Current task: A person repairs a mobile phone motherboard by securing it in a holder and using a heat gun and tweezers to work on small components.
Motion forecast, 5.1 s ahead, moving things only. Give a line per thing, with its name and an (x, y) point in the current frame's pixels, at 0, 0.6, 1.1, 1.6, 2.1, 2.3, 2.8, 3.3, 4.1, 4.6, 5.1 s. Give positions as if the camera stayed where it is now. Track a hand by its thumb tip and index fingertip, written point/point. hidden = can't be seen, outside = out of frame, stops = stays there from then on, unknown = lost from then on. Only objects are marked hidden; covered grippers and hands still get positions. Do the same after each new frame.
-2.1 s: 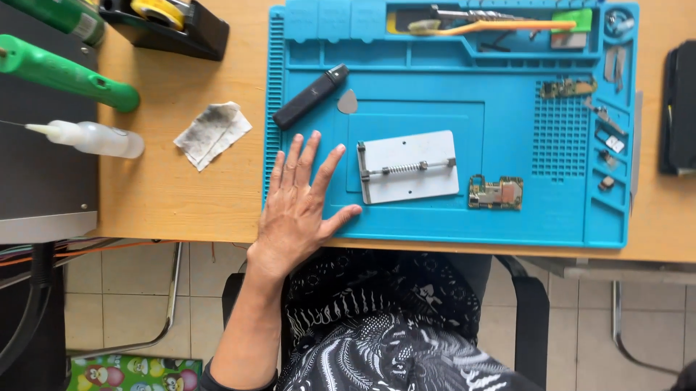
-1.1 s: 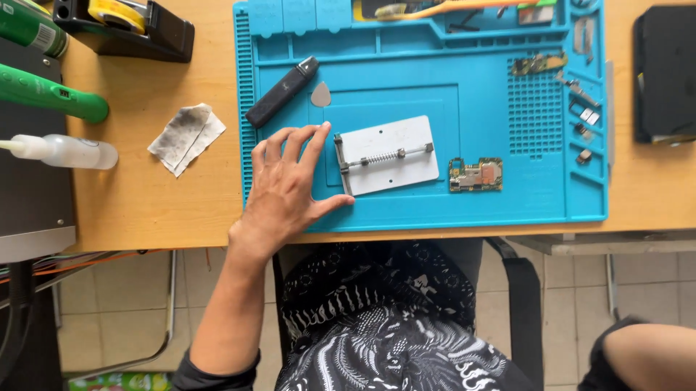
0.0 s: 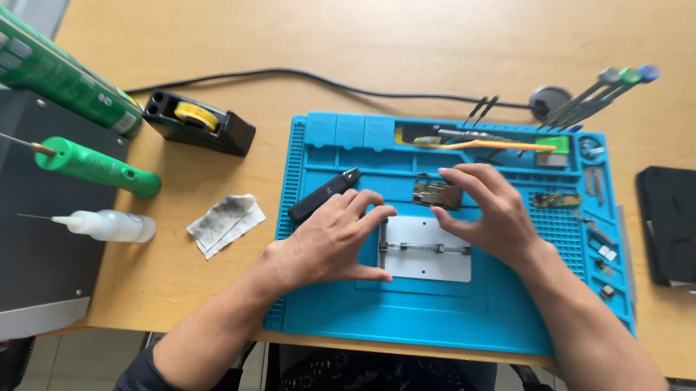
phone motherboard with copper shield: (437, 192) (434, 205) (408, 221) (386, 203) (396, 216) (395, 217) (392, 212) (380, 218) (369, 275) stops
silver spring-clamp circuit board holder: (425, 248) (425, 248) (415, 245) (411, 249) (412, 251) (414, 252) (423, 250) (422, 253) (428, 253) stops
stained white cleaning cloth: (225, 224) (225, 224) (225, 224) (225, 224) (225, 224) (225, 224) (225, 224) (225, 224) (208, 228) (463, 261) (461, 242)
left hand: (392, 287)/(392, 213) (390, 287)/(386, 236) (387, 227)/(397, 202) (365, 197)/(380, 172) (376, 208)/(393, 184) (375, 206)/(394, 185) (374, 205)/(391, 182) (370, 208)/(387, 186) (215, 232)/(218, 217) (465, 261)/(467, 259) (465, 258)/(465, 255)
right hand: (435, 210)/(440, 173) (434, 227)/(439, 190) (415, 249)/(429, 215) (400, 250)/(403, 241) (403, 246)/(408, 231) (401, 249)/(408, 232) (435, 259)/(447, 247) (444, 260)/(446, 250) (465, 200)/(472, 201) (469, 203)/(472, 203) (468, 205)/(469, 203)

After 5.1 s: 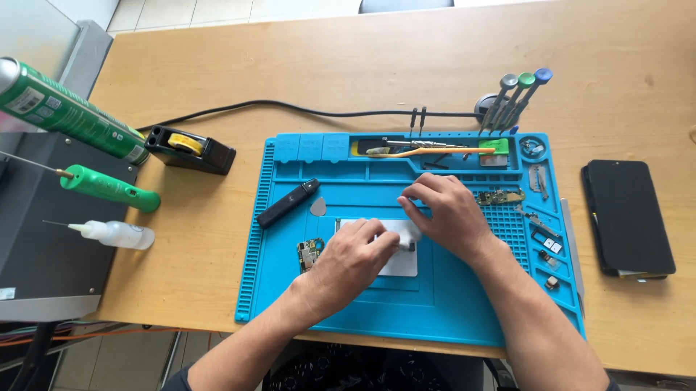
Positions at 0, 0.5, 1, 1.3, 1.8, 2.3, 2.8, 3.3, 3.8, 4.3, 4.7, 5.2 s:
phone motherboard with copper shield: (310, 255) (310, 255) (310, 255) (310, 255) (310, 255) (310, 255) (290, 262) (328, 228) (336, 240) stops
silver spring-clamp circuit board holder: (377, 248) (377, 248) (377, 248) (377, 248) (377, 248) (375, 248) (360, 246) (371, 248) (352, 240) (348, 239) stops
stained white cleaning cloth: (400, 235) (389, 224) (386, 228) (384, 231) (380, 235) (209, 238) stops
left hand: (396, 247)/(395, 244) (385, 248)/(390, 245) (380, 247)/(385, 244) (379, 249)/(379, 247) (370, 216)/(360, 234) (212, 248)/(192, 229) (305, 284)/(304, 229) (347, 254)/(337, 195) (353, 268)/(350, 214) (322, 235)/(321, 225) (322, 231)/(319, 227) (323, 229)/(321, 226)
right hand: (402, 201)/(404, 199) (402, 202)/(402, 198) (401, 203)/(405, 200) (399, 204)/(403, 203) (398, 206)/(396, 207) (391, 256)/(393, 250) (349, 247)/(349, 241) (380, 254)/(377, 232) (349, 267)/(350, 218) (350, 267)/(346, 219) stops

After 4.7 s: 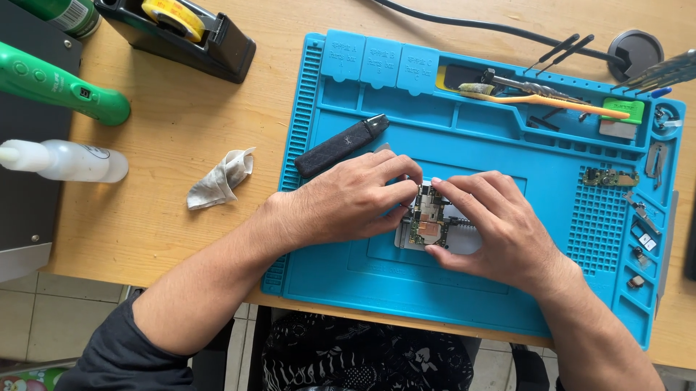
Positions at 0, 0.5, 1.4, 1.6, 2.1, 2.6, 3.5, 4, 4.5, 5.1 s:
phone motherboard with copper shield: (430, 217) (428, 218) (427, 220) (429, 217) (428, 220) (502, 181) (514, 183) (510, 185) (439, 217) (432, 224)
left hand: (402, 199)/(403, 195) (404, 197)/(405, 195) (416, 252)/(442, 180) (418, 248)/(446, 179) (417, 251)/(446, 182) (426, 230)/(437, 159) (415, 201)/(422, 183) (408, 194)/(406, 192) (404, 208)/(404, 199) (403, 187)/(405, 199)
right hand: (426, 244)/(435, 183) (423, 246)/(432, 185) (422, 247)/(437, 189) (424, 244)/(441, 187) (422, 244)/(438, 191) (535, 199)/(483, 167) (561, 184)/(489, 165) (558, 187)/(487, 166) (440, 246)/(445, 183) (426, 252)/(434, 189)

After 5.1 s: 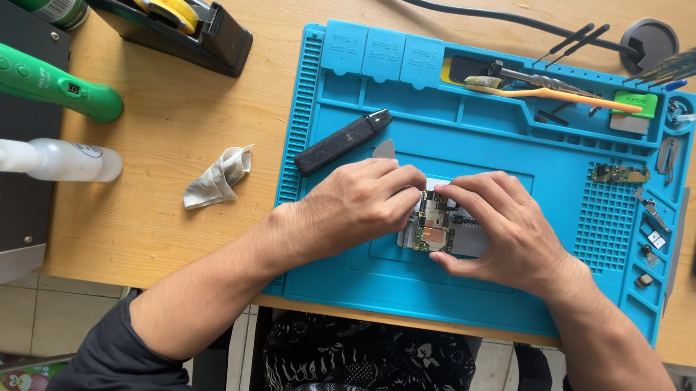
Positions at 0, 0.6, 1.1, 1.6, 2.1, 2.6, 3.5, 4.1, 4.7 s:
phone motherboard with copper shield: (435, 223) (431, 222) (431, 223) (430, 226) (429, 227) (434, 223) (435, 222) (528, 177) (530, 178)
left hand: (406, 186)/(408, 197) (413, 183)/(406, 188) (418, 188)/(405, 189) (404, 211)/(416, 198) (409, 213)/(416, 190) (409, 219)/(416, 196) (407, 214)/(417, 199) (410, 217)/(417, 198) (409, 218)/(421, 191)
right hand: (428, 251)/(438, 187) (426, 251)/(432, 189) (425, 251)/(431, 191) (425, 253)/(434, 193) (424, 256)/(433, 194) (428, 254)/(438, 191) (429, 252)/(438, 188) (578, 176)/(497, 158) (582, 178)/(497, 160)

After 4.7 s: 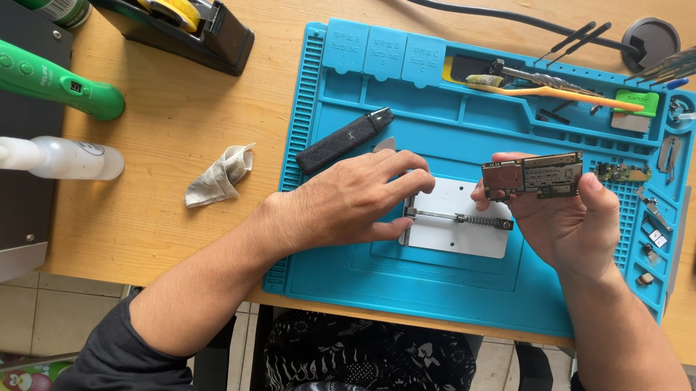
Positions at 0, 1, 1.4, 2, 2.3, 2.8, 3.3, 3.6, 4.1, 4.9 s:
phone motherboard with copper shield: (532, 177) (435, 220) (432, 224) stops
left hand: (410, 217)/(422, 189) (415, 183)/(408, 184) (414, 185)/(409, 186) (411, 186)/(407, 187) (411, 184)/(406, 187) (413, 189)/(410, 187) (414, 267)/(450, 188) (413, 260)/(438, 200) (412, 255)/(436, 198) (413, 271)/(461, 210)
right hand: (584, 176)/(498, 159) (430, 248)/(436, 188) (428, 253)/(436, 193) (426, 257)/(436, 197) (425, 257)/(435, 197) (423, 257)/(434, 196) (427, 262)/(448, 200) (431, 270)/(452, 199) (483, 225)/(469, 218) (477, 233)/(459, 218)

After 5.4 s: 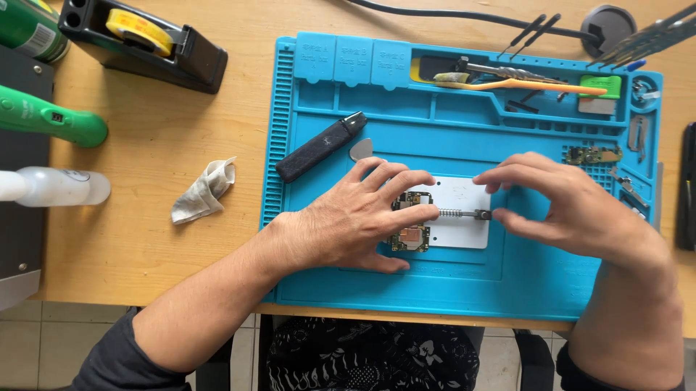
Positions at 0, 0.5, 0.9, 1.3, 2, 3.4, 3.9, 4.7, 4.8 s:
silver spring-clamp circuit board holder: (442, 212) (440, 214) (436, 220) (432, 224) (426, 229) (445, 224) (444, 227) (454, 244) (454, 244)
stained white cleaning cloth: (203, 193) (203, 193) (203, 193) (203, 193) (218, 197) (447, 191) (458, 191) (457, 209) (470, 217)
left hand: (406, 268)/(433, 213) (405, 267)/(433, 214) (406, 269)/(431, 216) (406, 272)/(424, 225) (203, 229)/(206, 215) (450, 219)/(437, 214) (450, 212)/(438, 213) (457, 222)/(454, 220) (467, 229)/(462, 226)
right hand: (493, 218)/(472, 188) (465, 224)/(478, 215) (467, 231)/(464, 221) (468, 231)/(461, 216) (467, 228)/(450, 213) (470, 223)/(457, 220) (468, 223)/(459, 219) (485, 238)/(476, 185) (485, 246)/(475, 194)

